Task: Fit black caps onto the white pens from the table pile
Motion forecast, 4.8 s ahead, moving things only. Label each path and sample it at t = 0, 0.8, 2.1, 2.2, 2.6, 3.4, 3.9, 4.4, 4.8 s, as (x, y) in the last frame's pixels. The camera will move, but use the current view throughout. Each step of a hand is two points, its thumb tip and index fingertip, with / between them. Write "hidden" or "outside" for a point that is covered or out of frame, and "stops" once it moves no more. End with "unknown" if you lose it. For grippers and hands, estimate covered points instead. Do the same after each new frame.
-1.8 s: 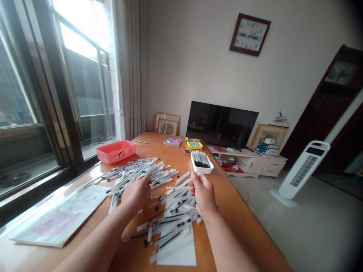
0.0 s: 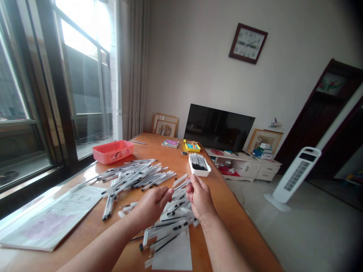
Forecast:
white pen: (181, 186) (175, 183) (173, 182) (174, 183) (173, 183) (172, 184) (172, 184) (175, 183) (189, 172)
left hand: (173, 190)/(167, 203) (167, 183)/(167, 198) (164, 181)/(159, 193) (165, 182)/(160, 194) (164, 181)/(161, 195) (162, 181)/(161, 195) (163, 182)/(161, 194) (162, 183)/(157, 194) (155, 193)/(156, 191)
right hand: (199, 173)/(195, 180) (181, 182)/(177, 190) (186, 176)/(182, 183) (186, 176)/(183, 183) (186, 176)/(182, 182) (186, 177)/(182, 183) (186, 177)/(182, 183) (189, 176)/(186, 185) (191, 177)/(191, 189)

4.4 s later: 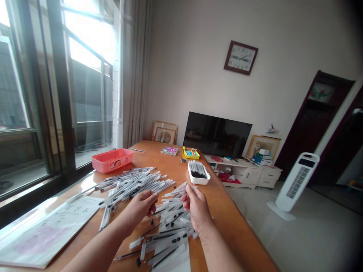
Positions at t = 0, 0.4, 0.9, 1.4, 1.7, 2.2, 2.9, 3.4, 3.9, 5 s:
white pen: (175, 192) (188, 180) hidden hidden hidden hidden hidden hidden hidden hidden
white pen: hidden hidden (182, 206) (183, 206) (180, 203) (174, 195) (181, 193) (179, 198) (174, 191) (174, 192)
left hand: (161, 192)/(156, 203) (154, 202)/(155, 200) (147, 197)/(151, 195) (162, 198)/(161, 197) (153, 197)/(150, 203) (160, 196)/(161, 199) (170, 196)/(166, 206) (161, 190)/(158, 205) (165, 193)/(164, 208) (164, 192)/(159, 204)
right hand: (188, 184)/(186, 193) (190, 185)/(191, 197) (187, 189)/(189, 202) (191, 189)/(191, 197) (191, 189)/(190, 197) (187, 186)/(185, 196) (194, 183)/(192, 190) (207, 181)/(202, 185) (183, 188)/(180, 197) (187, 185)/(183, 191)

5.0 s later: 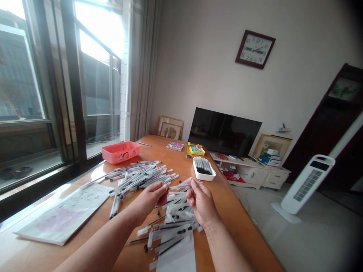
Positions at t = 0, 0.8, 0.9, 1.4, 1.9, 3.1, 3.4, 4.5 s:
white pen: (180, 186) (180, 187) (180, 187) (181, 187) (180, 189) (202, 184) (209, 182) hidden
left hand: (171, 185)/(166, 197) (170, 184)/(167, 197) (169, 183)/(167, 197) (172, 186)/(169, 196) (171, 185)/(168, 198) (149, 193)/(150, 193) (149, 189)/(152, 189) (166, 191)/(166, 192)
right hand: (194, 180)/(189, 186) (194, 180)/(189, 185) (194, 180)/(189, 185) (195, 179)/(190, 186) (194, 180)/(189, 186) (211, 177)/(208, 189) (219, 176)/(214, 186) (194, 179)/(190, 189)

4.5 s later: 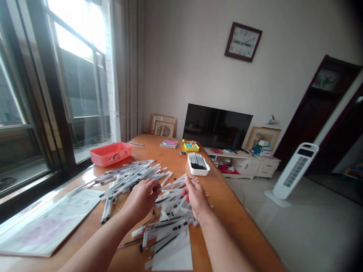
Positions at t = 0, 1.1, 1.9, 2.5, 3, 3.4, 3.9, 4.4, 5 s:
white pen: (173, 185) (175, 190) (176, 185) (174, 183) (173, 184) (173, 184) (173, 184) (173, 186) (188, 171)
left hand: (159, 189)/(159, 191) (162, 183)/(164, 197) (167, 186)/(167, 196) (164, 184)/(160, 197) (161, 181)/(160, 197) (161, 181)/(160, 197) (161, 182)/(161, 196) (162, 182)/(161, 196) (152, 190)/(154, 192)
right hand: (187, 176)/(184, 185) (190, 176)/(187, 184) (190, 174)/(187, 184) (189, 175)/(186, 185) (188, 176)/(186, 185) (187, 176)/(185, 185) (187, 176)/(184, 184) (188, 176)/(184, 185) (189, 177)/(191, 189)

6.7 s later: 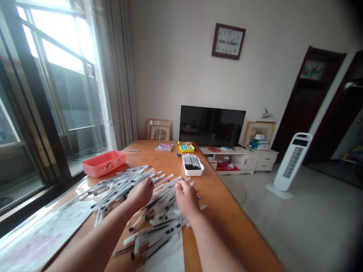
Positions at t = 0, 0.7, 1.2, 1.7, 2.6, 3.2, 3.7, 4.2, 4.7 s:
white pen: (170, 185) (169, 188) (171, 188) (176, 192) (165, 188) stops
left hand: (153, 187)/(152, 190) (163, 198)/(161, 204) (166, 197)/(162, 208) (159, 193)/(159, 205) (151, 187)/(156, 197) (152, 191)/(148, 204) (151, 188)/(150, 203) (151, 187)/(152, 202) (154, 189)/(153, 202)
right hand: (177, 184)/(174, 188) (177, 178)/(178, 186) (178, 177)/(178, 184) (190, 173)/(189, 178) (178, 177)/(176, 184) stops

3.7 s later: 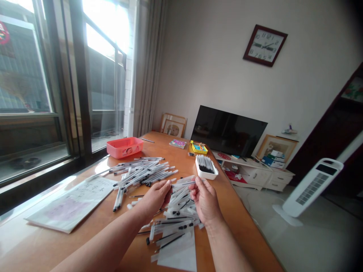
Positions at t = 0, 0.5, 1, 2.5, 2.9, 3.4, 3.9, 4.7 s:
white pen: (184, 184) (184, 183) (186, 184) (214, 170) hidden hidden hidden hidden
left hand: (174, 180)/(170, 194) (174, 180)/(172, 193) (176, 182)/(172, 194) (156, 184)/(155, 185) (150, 183)/(154, 180) (154, 185)/(156, 186) (161, 181)/(162, 183) (179, 190)/(179, 192)
right hand: (198, 177)/(194, 181) (199, 177)/(195, 181) (199, 176)/(194, 181) (216, 175)/(211, 184) (194, 181)/(192, 188) (194, 182)/(192, 185) (194, 180)/(192, 186) (199, 176)/(196, 183)

